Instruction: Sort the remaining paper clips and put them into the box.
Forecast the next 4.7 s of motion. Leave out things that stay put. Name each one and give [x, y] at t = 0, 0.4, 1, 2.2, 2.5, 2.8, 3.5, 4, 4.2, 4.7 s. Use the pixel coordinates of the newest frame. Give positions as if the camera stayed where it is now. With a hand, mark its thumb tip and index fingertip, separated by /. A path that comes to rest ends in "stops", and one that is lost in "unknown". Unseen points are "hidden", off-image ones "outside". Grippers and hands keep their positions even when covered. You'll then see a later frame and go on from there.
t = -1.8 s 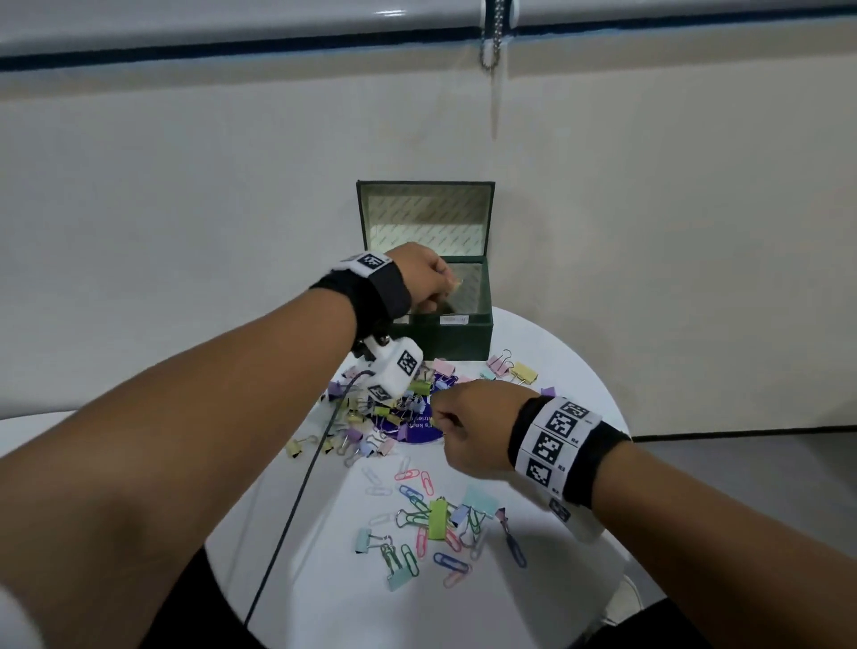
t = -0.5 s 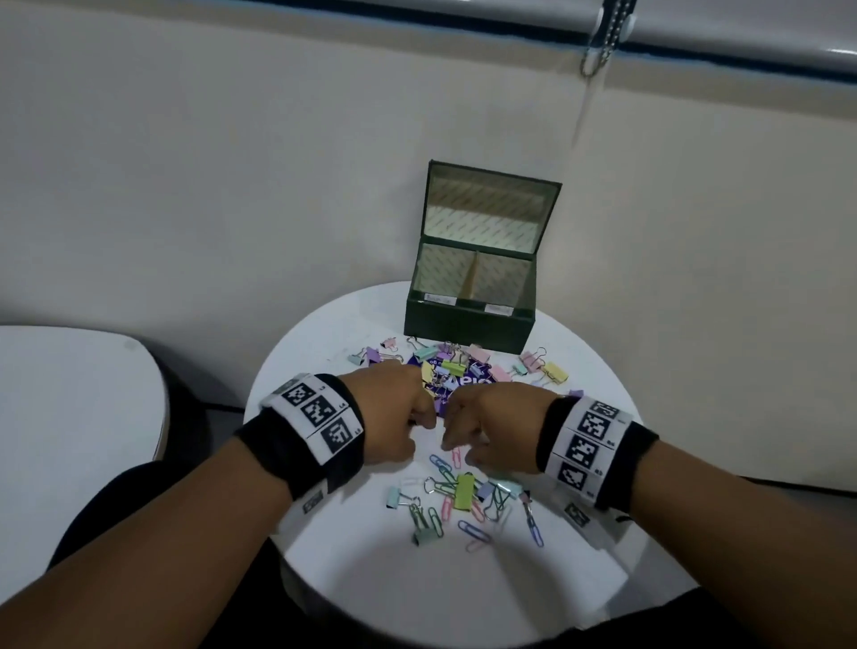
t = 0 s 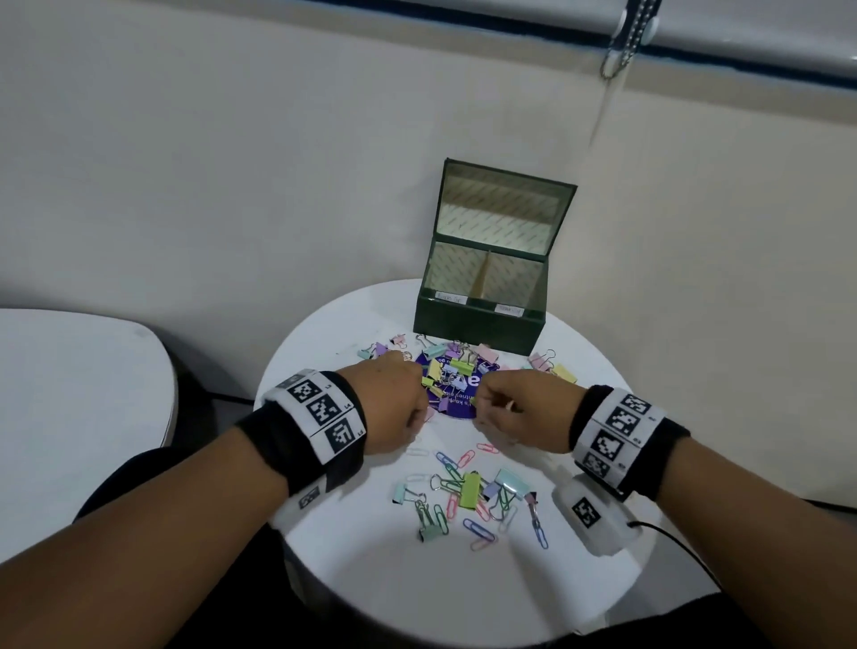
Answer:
large mint binder clip: [512, 483] [512, 483] [512, 483] [512, 483] [512, 483] [539, 482] hidden hidden hidden [556, 436]
left hand: [417, 420]/[409, 433] [419, 429]/[409, 431] [413, 423]/[430, 416] [410, 427]/[420, 415] [415, 420]/[428, 421] [436, 450]/[433, 435] [433, 414]/[441, 439] [452, 463]/[447, 461] [435, 436]/[427, 437] [514, 287]/[507, 290]
right hand: [490, 412]/[488, 421] [467, 445]/[464, 449] [474, 451]/[477, 447] [536, 386]/[531, 375] [536, 453]/[530, 451] [522, 502]/[508, 479] [523, 458]/[525, 456] [530, 482]/[526, 487] [536, 459]/[539, 464] [522, 272]/[519, 263]

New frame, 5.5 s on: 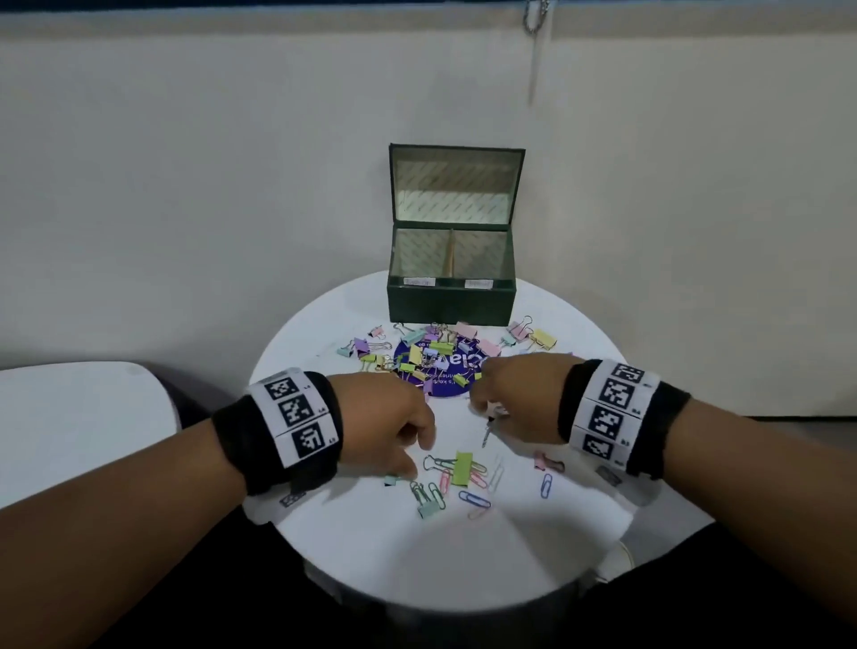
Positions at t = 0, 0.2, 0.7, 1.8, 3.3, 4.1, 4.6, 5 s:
large green binder clip: [462, 468] [463, 472] hidden [491, 405] stops
pink paper clip: [445, 482] [445, 482] [445, 482] [445, 482] [445, 482] [445, 482] [422, 529] hidden
pale pink paper clip: [477, 513] [477, 513] [477, 513] [477, 513] hidden [477, 389] hidden hidden
left hand: [420, 475]/[426, 448] [413, 472]/[415, 454] [405, 486]/[406, 466] [403, 341]/[411, 347] [365, 458]/[359, 441] [375, 462]/[368, 466] [378, 358]/[384, 374] [407, 428]/[402, 431]
right hand: [491, 422]/[477, 417] [477, 476]/[444, 462] [497, 442]/[475, 434] [553, 467]/[536, 472] [480, 519]/[455, 499] [482, 379]/[472, 379] [425, 533]/[438, 514] [475, 408]/[473, 412]

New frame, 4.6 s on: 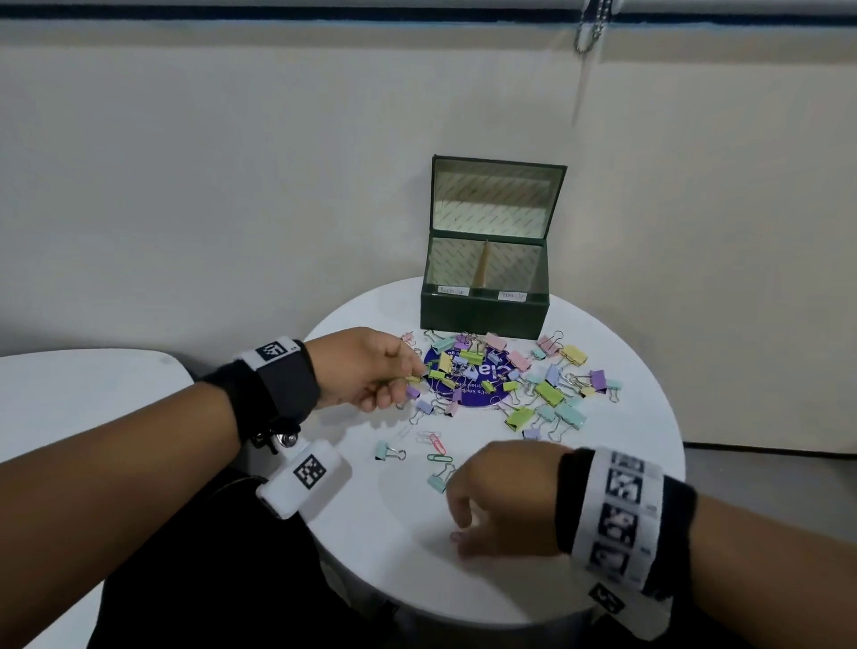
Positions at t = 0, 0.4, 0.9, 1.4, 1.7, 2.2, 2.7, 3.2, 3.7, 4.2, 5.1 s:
left hand: [412, 364]/[417, 380] [437, 434]/[432, 438] [437, 419]/[433, 424] [503, 257]/[486, 276] [512, 257]/[497, 274] [517, 260]/[523, 251] [460, 452]/[456, 447] [408, 352]/[407, 344] [415, 420]/[393, 414] [407, 418]/[407, 425] [385, 307]/[372, 325]
right hand: [455, 541]/[467, 524] [508, 419]/[506, 423] [518, 275]/[509, 234] [538, 381]/[525, 386] [542, 376]/[534, 386] [534, 370]/[516, 374] [547, 372]/[536, 379] [542, 366]/[529, 370] [545, 367]/[530, 375] [548, 375]/[533, 380] [544, 364]/[529, 369]

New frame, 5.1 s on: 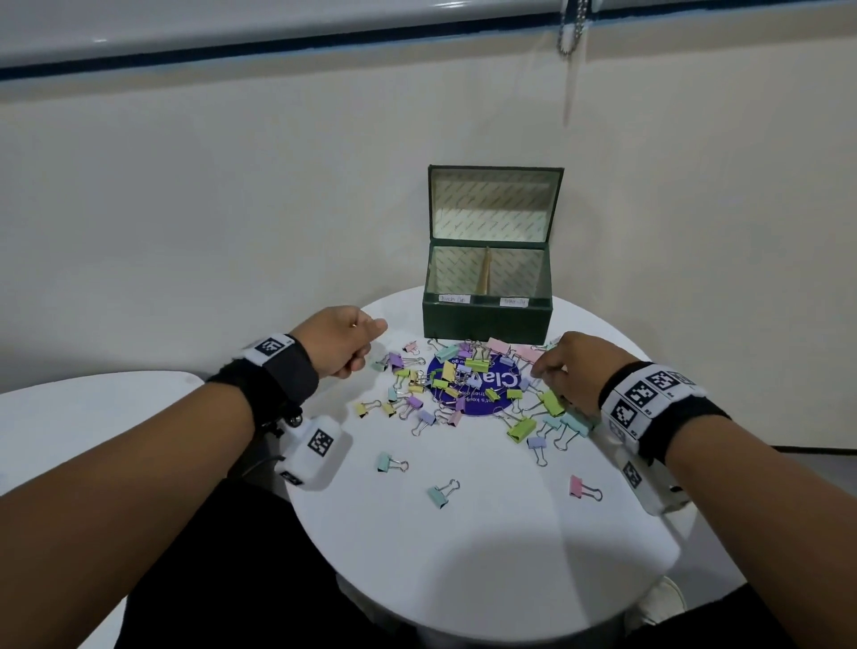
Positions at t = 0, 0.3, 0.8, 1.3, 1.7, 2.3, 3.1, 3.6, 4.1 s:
large yellow binder clip: hidden hidden hidden [586, 355] [586, 355] [586, 355] [603, 332] hidden hidden
pink binder clip: hidden hidden hidden hidden [563, 344] [563, 344] [563, 344] [563, 344] [580, 326]
left hand: [383, 319]/[371, 338] [390, 360]/[383, 361] [399, 370]/[408, 368] [385, 339]/[392, 351] [414, 299]/[430, 311] [488, 241]/[509, 228] [384, 353]/[397, 336] [382, 316]/[390, 322] [412, 349]/[412, 342]
right hand: [547, 369]/[532, 375] [544, 375]/[536, 381] [547, 363]/[548, 370] [536, 277]/[529, 266] [629, 341]/[607, 341] [609, 354]/[597, 339] [602, 343]/[593, 330] [565, 340]/[562, 320] [571, 335]/[586, 320]

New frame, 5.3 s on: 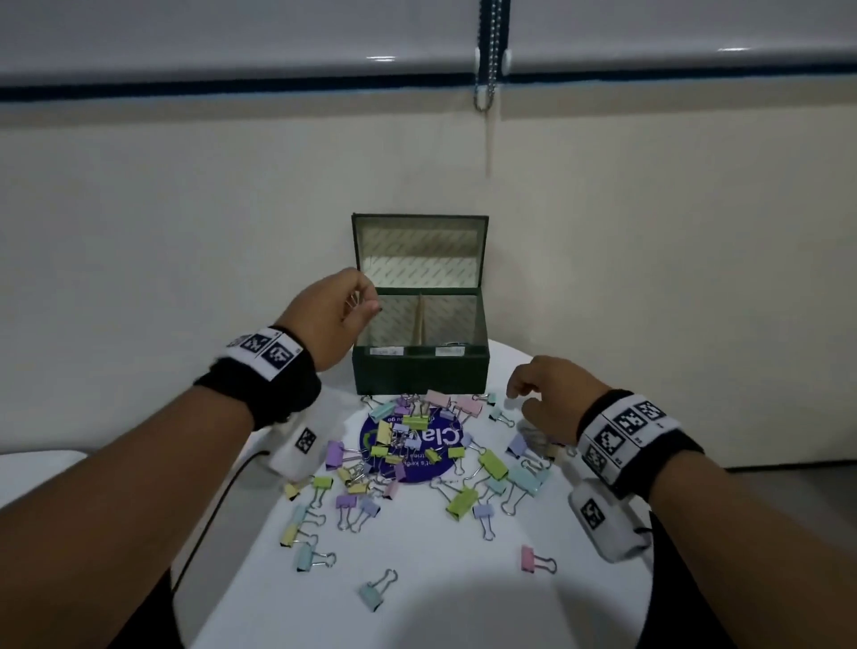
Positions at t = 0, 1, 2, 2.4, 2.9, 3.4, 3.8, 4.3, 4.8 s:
purple binder clip: [553, 431] [553, 431] [553, 431] [553, 431] [553, 431] [556, 431] [535, 405] stops
left hand: [375, 301]/[372, 305] [283, 436]/[259, 430] [334, 430]/[342, 452] [346, 475]/[352, 456] [344, 397]/[341, 378] [406, 328]/[406, 315] [372, 404]/[384, 393] [368, 417]/[366, 413] [390, 442]/[392, 417]
right hand: [531, 399]/[510, 394] [511, 390]/[492, 409] [504, 402]/[506, 399] [440, 321]/[425, 333] [535, 382]/[507, 377] [573, 438]/[567, 418] [576, 402]/[584, 403] [546, 416]/[548, 404] [552, 375]/[526, 370]

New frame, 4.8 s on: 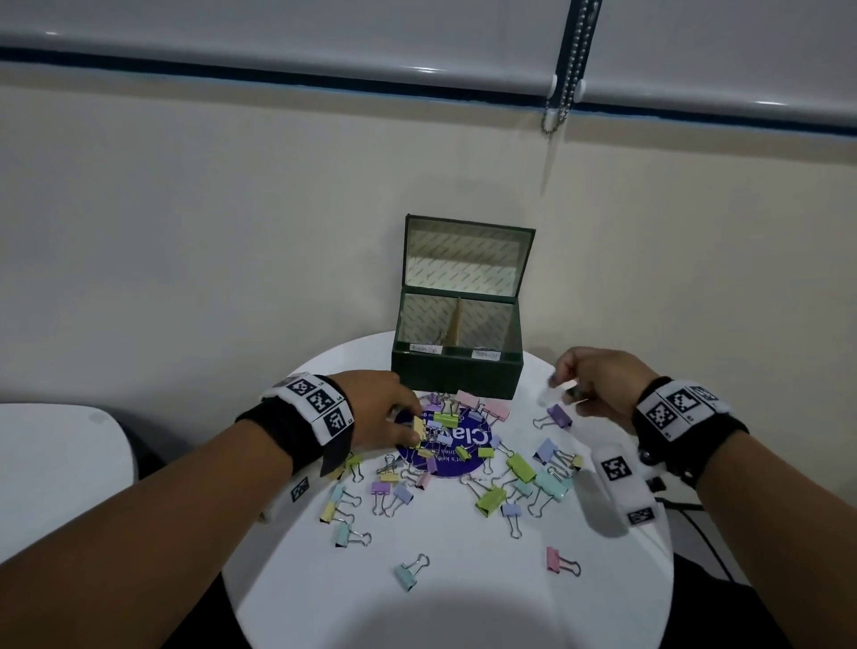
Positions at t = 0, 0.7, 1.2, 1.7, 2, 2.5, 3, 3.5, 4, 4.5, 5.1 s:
yellow binder clip: [419, 427] [420, 377] [410, 363] [413, 314] hidden hidden hidden hidden hidden hidden hidden
left hand: [425, 434]/[425, 411] [426, 390]/[418, 365] [416, 375]/[408, 348] [424, 326]/[416, 301] [439, 319]/[448, 299] [403, 411]/[417, 399] [414, 398]/[427, 399] [422, 427]/[424, 410] [421, 371]/[423, 371] [444, 312]/[441, 315] [432, 401]/[442, 392]
right hand: [586, 389]/[562, 382] [479, 359]/[500, 359] [428, 309]/[430, 285] [580, 401]/[569, 390] [551, 410]/[558, 409] [532, 401]/[528, 393] [481, 425]/[482, 424] [446, 320]/[452, 318] [544, 340]/[545, 345] [555, 445]/[535, 429] [565, 433]/[548, 426]

